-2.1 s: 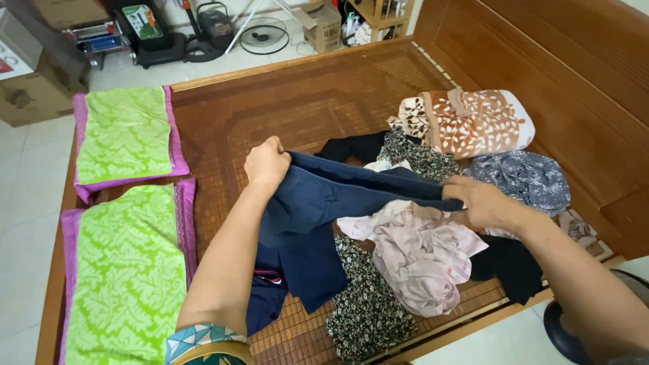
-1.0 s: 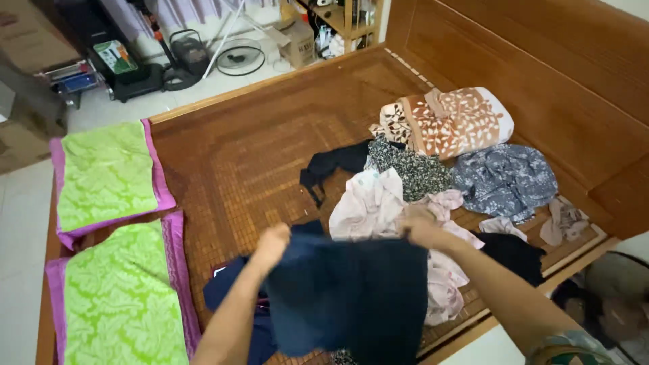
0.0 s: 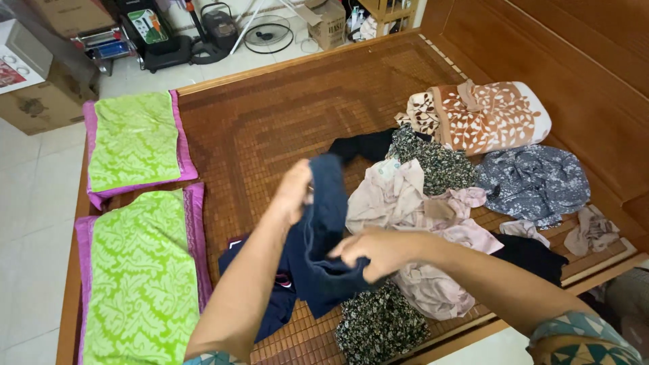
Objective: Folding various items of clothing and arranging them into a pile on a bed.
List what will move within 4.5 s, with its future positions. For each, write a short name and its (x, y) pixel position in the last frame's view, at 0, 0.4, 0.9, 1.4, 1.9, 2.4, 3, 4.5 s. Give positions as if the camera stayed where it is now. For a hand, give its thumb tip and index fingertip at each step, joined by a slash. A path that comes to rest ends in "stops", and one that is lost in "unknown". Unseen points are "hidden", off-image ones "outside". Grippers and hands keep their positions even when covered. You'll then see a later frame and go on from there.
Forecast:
dark blue shorts: (327, 235) (360, 260) (367, 197) (338, 194) (353, 172) (374, 199) (340, 242) (521, 290)
left hand: (311, 164)/(316, 167) (353, 188)/(362, 176) (348, 211)/(344, 177) (333, 164)/(334, 150) (325, 140)/(322, 129) (331, 204)/(334, 169) (323, 205)/(320, 194) (508, 235)/(507, 225)
right hand: (371, 274)/(363, 263) (360, 216)/(353, 178) (393, 176)/(387, 167) (407, 189)/(408, 181) (422, 144)/(412, 129) (455, 156)/(436, 155) (408, 234)/(414, 200) (608, 269)/(597, 263)

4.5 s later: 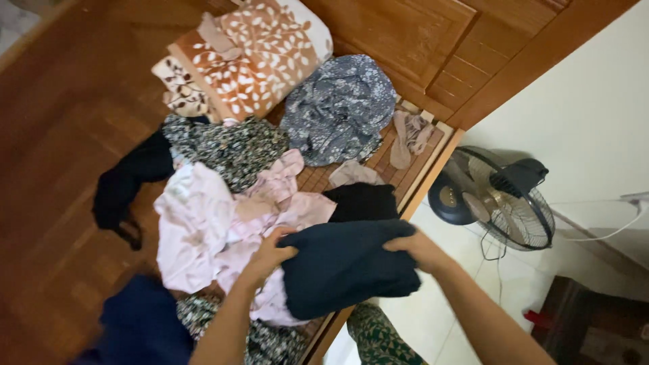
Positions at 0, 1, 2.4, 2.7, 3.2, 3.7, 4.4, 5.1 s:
dark blue shorts: (350, 266) (387, 201) stops
black shorts: (362, 203) (357, 206) (247, 314) (280, 364) outside outside outside outside
left hand: (293, 252)/(294, 233) (335, 241)/(334, 232) (249, 351)/(221, 328) outside/(243, 363) outside outside outside outside
right hand: (387, 246)/(381, 235) (373, 207)/(379, 182) (239, 323)/(219, 306) outside/(202, 361) outside outside outside/(110, 353) outside

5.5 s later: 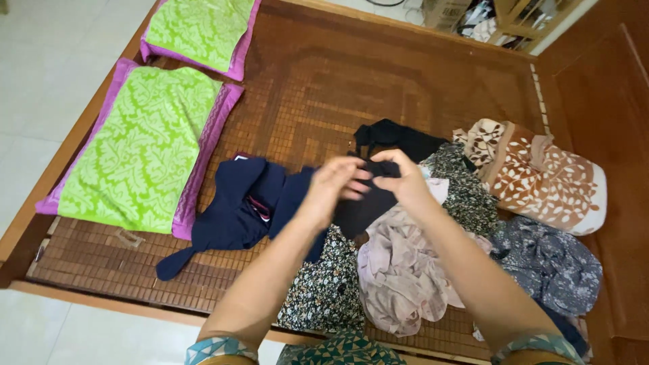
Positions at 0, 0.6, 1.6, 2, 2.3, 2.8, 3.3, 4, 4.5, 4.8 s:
black shorts: (365, 201) (347, 229) (231, 207) stops
black floral pants: (461, 188) (461, 188) (461, 188) (461, 188) (461, 188) (461, 188) (425, 218) (415, 258) (440, 228) (444, 236)
left hand: (350, 167)/(358, 162) (304, 213)/(309, 191) (277, 242)/(273, 227) (355, 239)/(353, 228) (372, 242)/(370, 234) (399, 231)/(399, 226) (410, 204)/(419, 208) (402, 301)/(416, 298) (436, 239)/(433, 227) (428, 206)/(430, 198)
right hand: (372, 182)/(377, 161) (360, 191)/(345, 170) (312, 254)/(306, 244) (365, 232)/(362, 225) (424, 222)/(427, 216) (450, 198)/(454, 193) (412, 297)/(409, 304) (437, 231)/(416, 230) (474, 229)/(454, 219) (483, 247)/(484, 227)

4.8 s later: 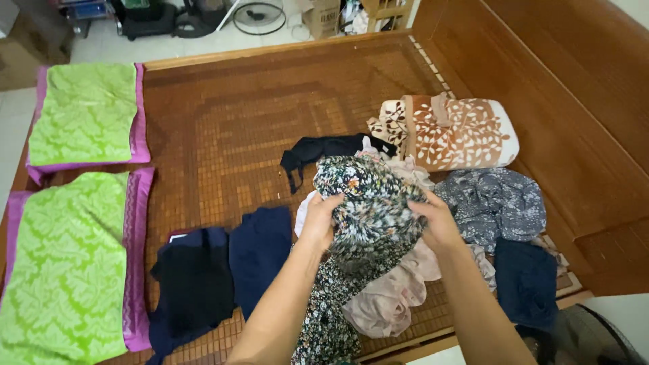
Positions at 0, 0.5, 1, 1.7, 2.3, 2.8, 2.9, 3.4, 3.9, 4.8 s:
black floral pants: (370, 213) (350, 241) (348, 224) (343, 207) (346, 206) (386, 189) (403, 185) (473, 147) (501, 152) (313, 201)
left hand: (343, 195)/(344, 186) (357, 210)/(362, 191) (294, 205)/(289, 189) (287, 161)/(286, 155) (331, 166)/(341, 175) (360, 210)/(363, 182) (358, 204)/(363, 195) (385, 230)/(383, 195) (352, 166)/(356, 149) (242, 130)/(243, 133)
right hand: (406, 206)/(401, 189) (365, 218)/(343, 171) (409, 202)/(405, 185) (388, 156)/(392, 146) (352, 194)/(354, 160) (437, 139)/(434, 98) (470, 124)/(472, 82) (566, 74)/(599, 49) outside (426, 170)/(420, 154)

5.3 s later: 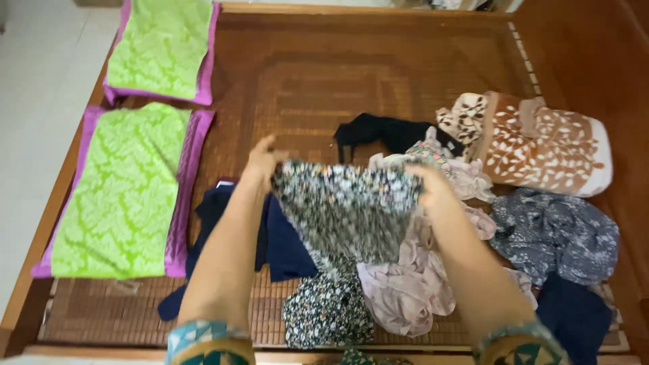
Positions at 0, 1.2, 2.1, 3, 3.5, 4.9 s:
black floral pants: (347, 208) (296, 199) (301, 211) stops
black floral top: (328, 307) (328, 307) (346, 242) (468, 187) (592, 196) (493, 164)
left hand: (286, 152)/(275, 135) (247, 200)/(225, 194) (314, 255)/(313, 253) (413, 182)/(415, 185) (465, 211)/(452, 179) (471, 104)/(506, 66)
right hand: (406, 165)/(405, 156) (343, 180)/(350, 168) (383, 232)/(378, 222) (519, 205)/(497, 172) outside/(642, 177) (531, 201)/(476, 186)

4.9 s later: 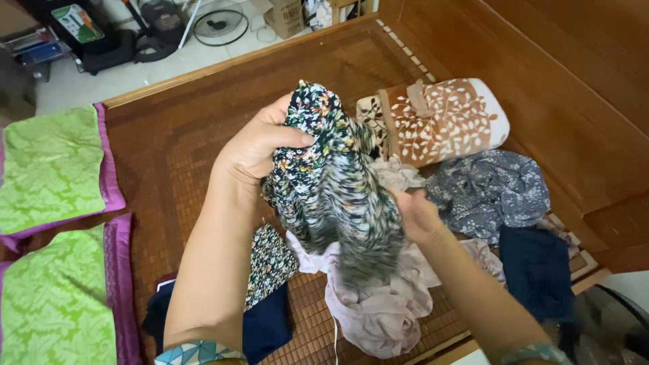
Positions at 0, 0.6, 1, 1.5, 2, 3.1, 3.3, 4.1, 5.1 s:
black floral top: (333, 188) (311, 206) (352, 199) (378, 170) (356, 183) (359, 260) (360, 258) (367, 266) (386, 279)
left hand: (306, 140)/(319, 101) (258, 154)/(264, 127) (264, 189)/(280, 162) (258, 168)/(254, 166) (254, 159)/(246, 154) (313, 321)/(316, 316) (316, 308)/(319, 303) (331, 284)/(333, 281) (345, 327)/(346, 320)
right hand: (414, 182)/(374, 185) (387, 203)/(376, 192) (444, 159)/(437, 137) (486, 107)/(489, 99) (470, 140)/(476, 122) (417, 316)/(417, 315) (391, 292)/(383, 293) (416, 344)/(411, 339) (491, 259)/(473, 245)

